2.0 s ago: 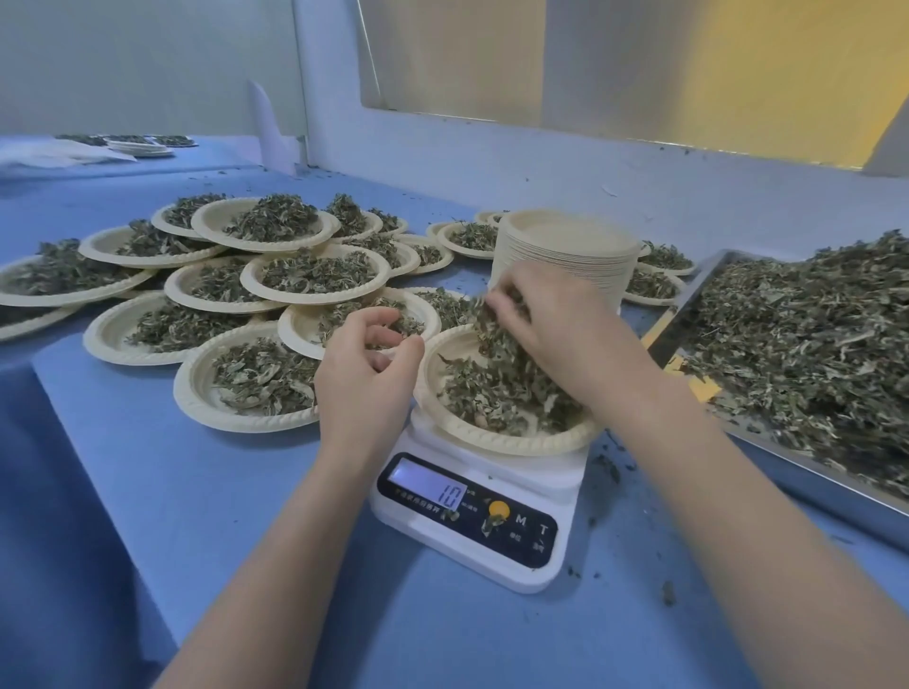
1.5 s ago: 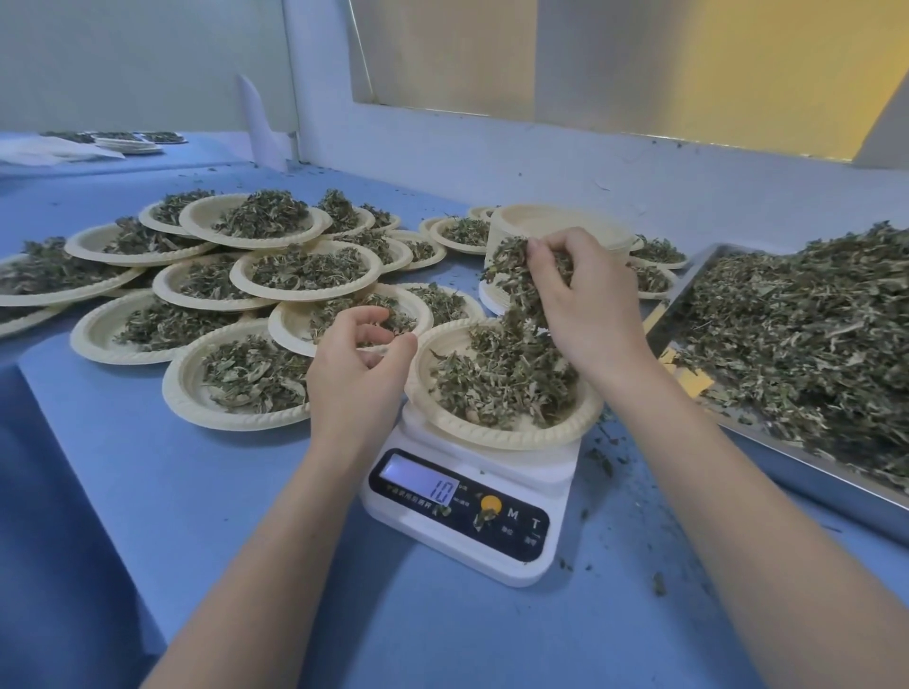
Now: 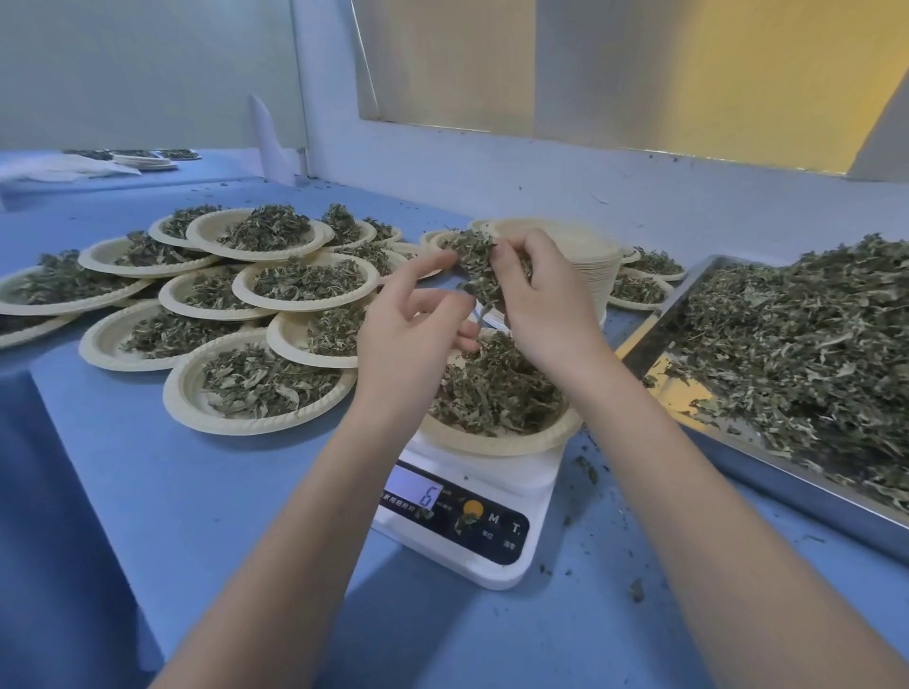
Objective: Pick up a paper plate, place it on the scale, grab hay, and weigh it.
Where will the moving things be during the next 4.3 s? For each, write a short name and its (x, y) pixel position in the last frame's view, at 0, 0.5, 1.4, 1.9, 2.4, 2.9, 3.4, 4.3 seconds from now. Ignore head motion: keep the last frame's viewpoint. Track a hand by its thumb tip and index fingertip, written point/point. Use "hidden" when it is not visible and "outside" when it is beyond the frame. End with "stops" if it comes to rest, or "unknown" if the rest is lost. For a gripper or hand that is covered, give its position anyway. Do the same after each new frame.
paper plate with hay: (494, 395) (494, 395) (494, 395) (494, 395) (488, 391) (474, 356) (137, 255) outside
small clump of hay: (481, 267) (481, 280) (629, 274) (762, 426) hidden hidden hidden hidden
left hand: (461, 303)/(459, 258) (459, 282)/(471, 269) (600, 264)/(612, 261) (704, 363)/(725, 370) (423, 313)/(434, 311) (366, 344)/(386, 363) (56, 270)/(59, 265) outside
right hand: (496, 238)/(487, 250) (477, 245)/(471, 263) (614, 232)/(606, 254) (720, 342)/(700, 346) (519, 443)/(523, 333) (502, 450)/(517, 298) (181, 350)/(175, 197) (16, 317)/(35, 240)

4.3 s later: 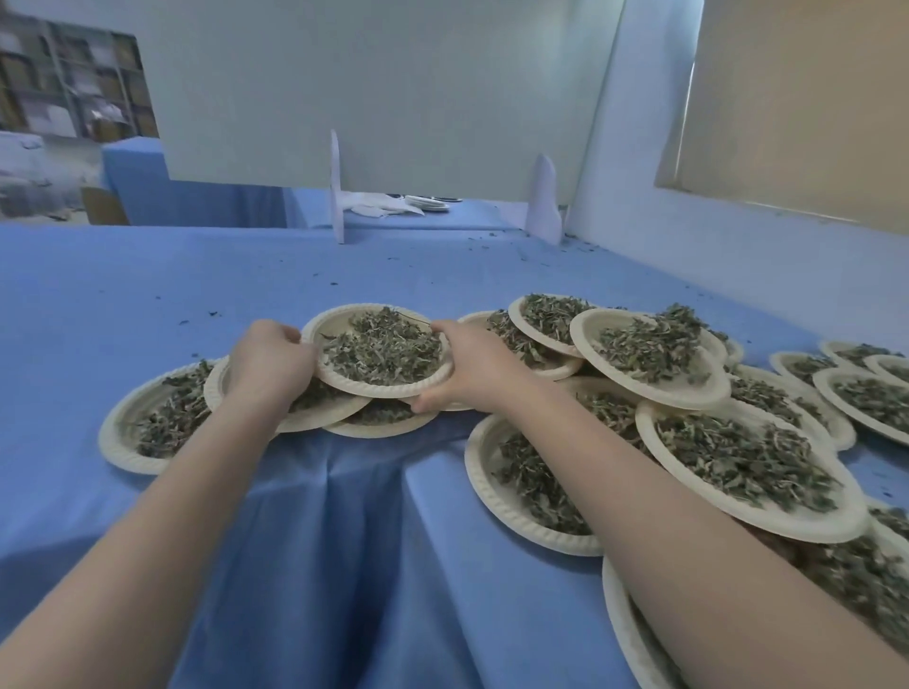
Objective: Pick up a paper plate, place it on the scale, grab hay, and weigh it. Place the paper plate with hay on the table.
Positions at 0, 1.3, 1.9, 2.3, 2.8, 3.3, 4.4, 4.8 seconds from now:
paper plate with hay: (378, 351) hidden hidden hidden (519, 431) stops
left hand: (310, 343)/(316, 347) outside outside outside outside outside outside outside
right hand: (408, 408)/(428, 319) outside outside outside outside outside outside outside

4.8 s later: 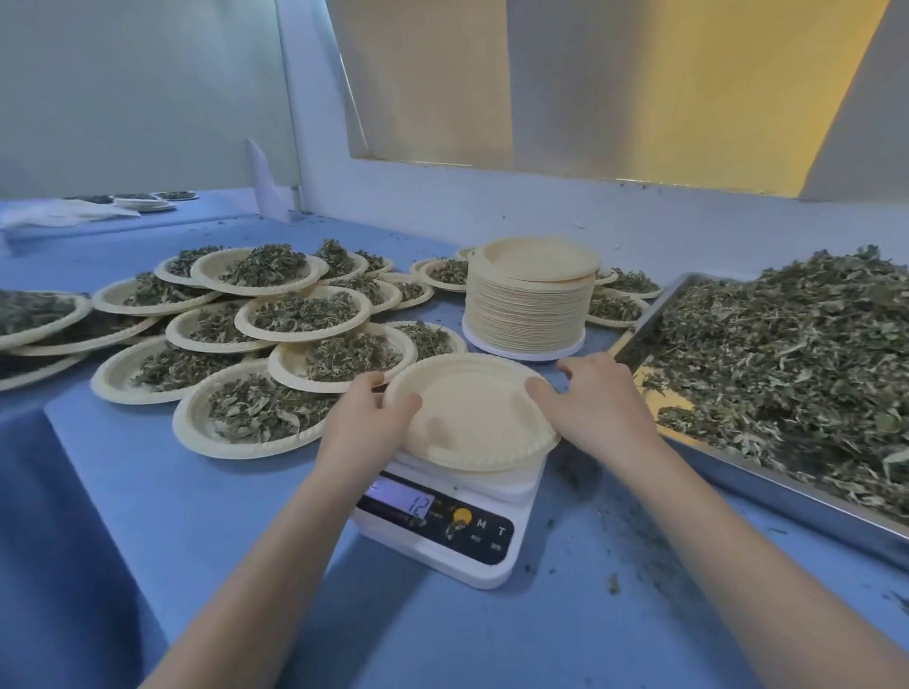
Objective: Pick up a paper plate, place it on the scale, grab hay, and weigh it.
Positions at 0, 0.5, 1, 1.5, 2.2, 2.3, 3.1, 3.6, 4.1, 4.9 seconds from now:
handful of hay: hidden hidden hidden hidden hidden hidden hidden (745, 417) (706, 380) (745, 410)
left hand: (413, 390)/(391, 367) (385, 391)/(396, 394) (391, 387)/(373, 377) (384, 385)/(360, 366) (365, 395)/(347, 386) (368, 395)/(350, 386) (525, 387)/(493, 341) (711, 436)/(695, 388) (707, 426)/(677, 372) (739, 439)/(740, 398)
right hand: (533, 375)/(556, 394) (532, 358)/(543, 359) (513, 368)/(537, 357) (506, 523)/(530, 370) (494, 526)/(527, 357) (493, 524)/(525, 358) (520, 474)/(563, 318) (747, 456)/(733, 391) (693, 380)/(692, 371) (740, 449)/(727, 404)

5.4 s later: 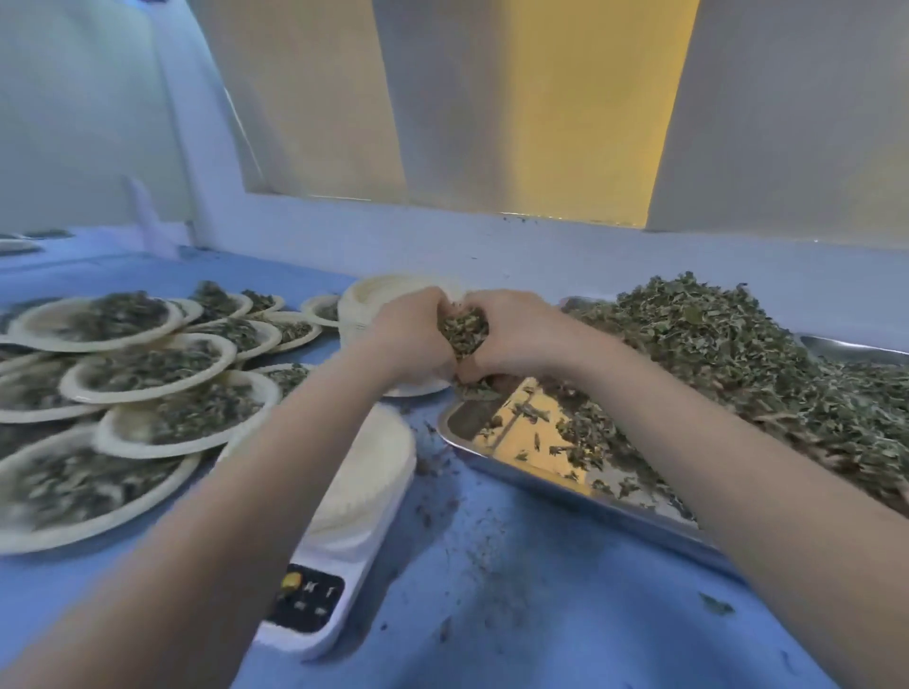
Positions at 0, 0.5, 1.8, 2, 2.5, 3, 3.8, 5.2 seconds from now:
handful of hay: (463, 331) (323, 449) stops
left hand: (453, 365)/(453, 318) (310, 456)/(317, 392) (296, 397)/(313, 381) (309, 407)/(323, 391) (251, 386)/(268, 368) (263, 400)/(279, 385) (330, 401)/(347, 388) (547, 431)/(549, 421)
right hand: (449, 370)/(446, 314) (313, 456)/(307, 380) (422, 477)/(428, 467) (434, 478)/(439, 464) (346, 434)/(344, 403) (350, 407)/(352, 405) (402, 404)/(395, 406) (554, 455)/(558, 447)

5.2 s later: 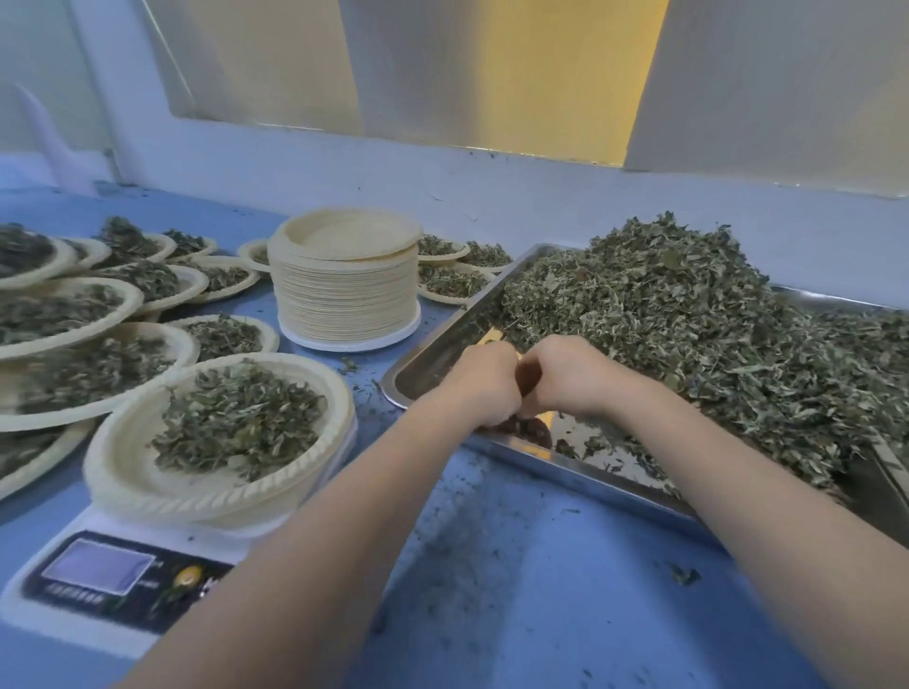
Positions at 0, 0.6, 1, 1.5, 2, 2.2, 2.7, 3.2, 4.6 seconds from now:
paper plate: (222, 433) (222, 433) (222, 433) (222, 433) (222, 433) (224, 432) (168, 380) outside outside
handful of hay: (237, 418) (237, 418) (237, 418) (237, 418) (237, 418) (232, 418) (172, 368) outside outside
pinch of hay: (523, 381) (222, 332) (208, 362) (155, 349) hidden hidden hidden hidden hidden
left hand: (508, 388)/(510, 377) (196, 348)/(234, 329) (207, 364)/(235, 335) (177, 355)/(204, 337) (117, 373)/(127, 342) (122, 391)/(132, 370) (14, 358)/(47, 318) outside outside
right hand: (515, 414)/(520, 405) (215, 362)/(221, 353) (180, 406)/(187, 342) (170, 407)/(176, 341) (211, 399)/(233, 333) (267, 508)/(267, 353) (208, 474)/(234, 290) outside outside

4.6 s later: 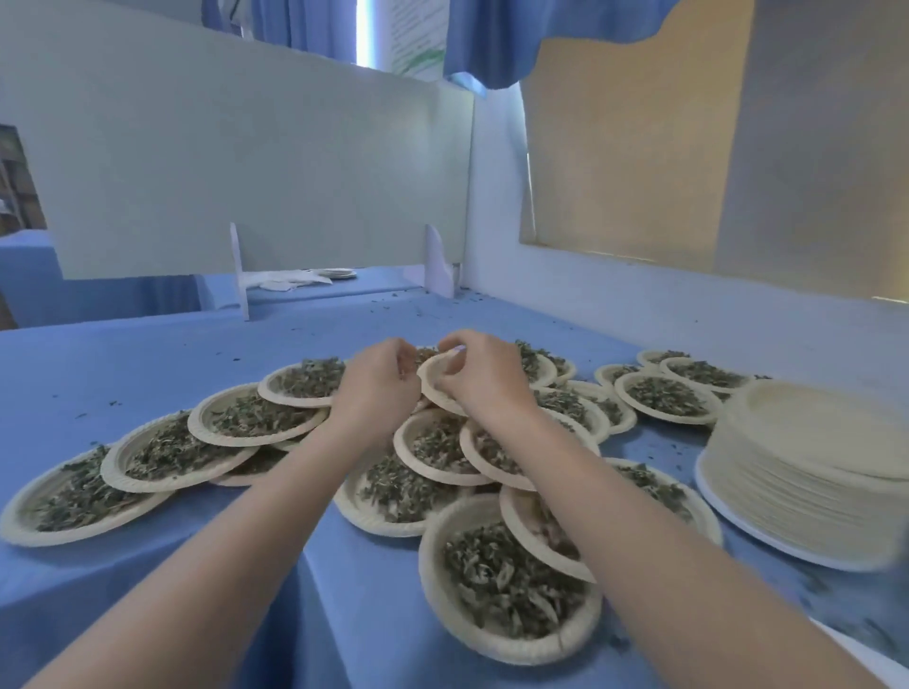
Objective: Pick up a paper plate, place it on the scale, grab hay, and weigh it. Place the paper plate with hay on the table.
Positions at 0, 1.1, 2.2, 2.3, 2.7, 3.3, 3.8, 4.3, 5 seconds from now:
paper plate: (831, 429) (826, 424) (785, 653) (779, 651) (772, 646) (766, 638) (736, 634) stops
left hand: (407, 366)/(413, 350) (740, 418)/(758, 418) (696, 624)/(673, 546) (713, 626)/(675, 553) (679, 623)/(690, 620) (671, 625)/(653, 599) outside outside outside
right hand: (448, 373)/(438, 348) outside outside outside outside/(905, 650) (907, 656)/(891, 631) outside outside outside

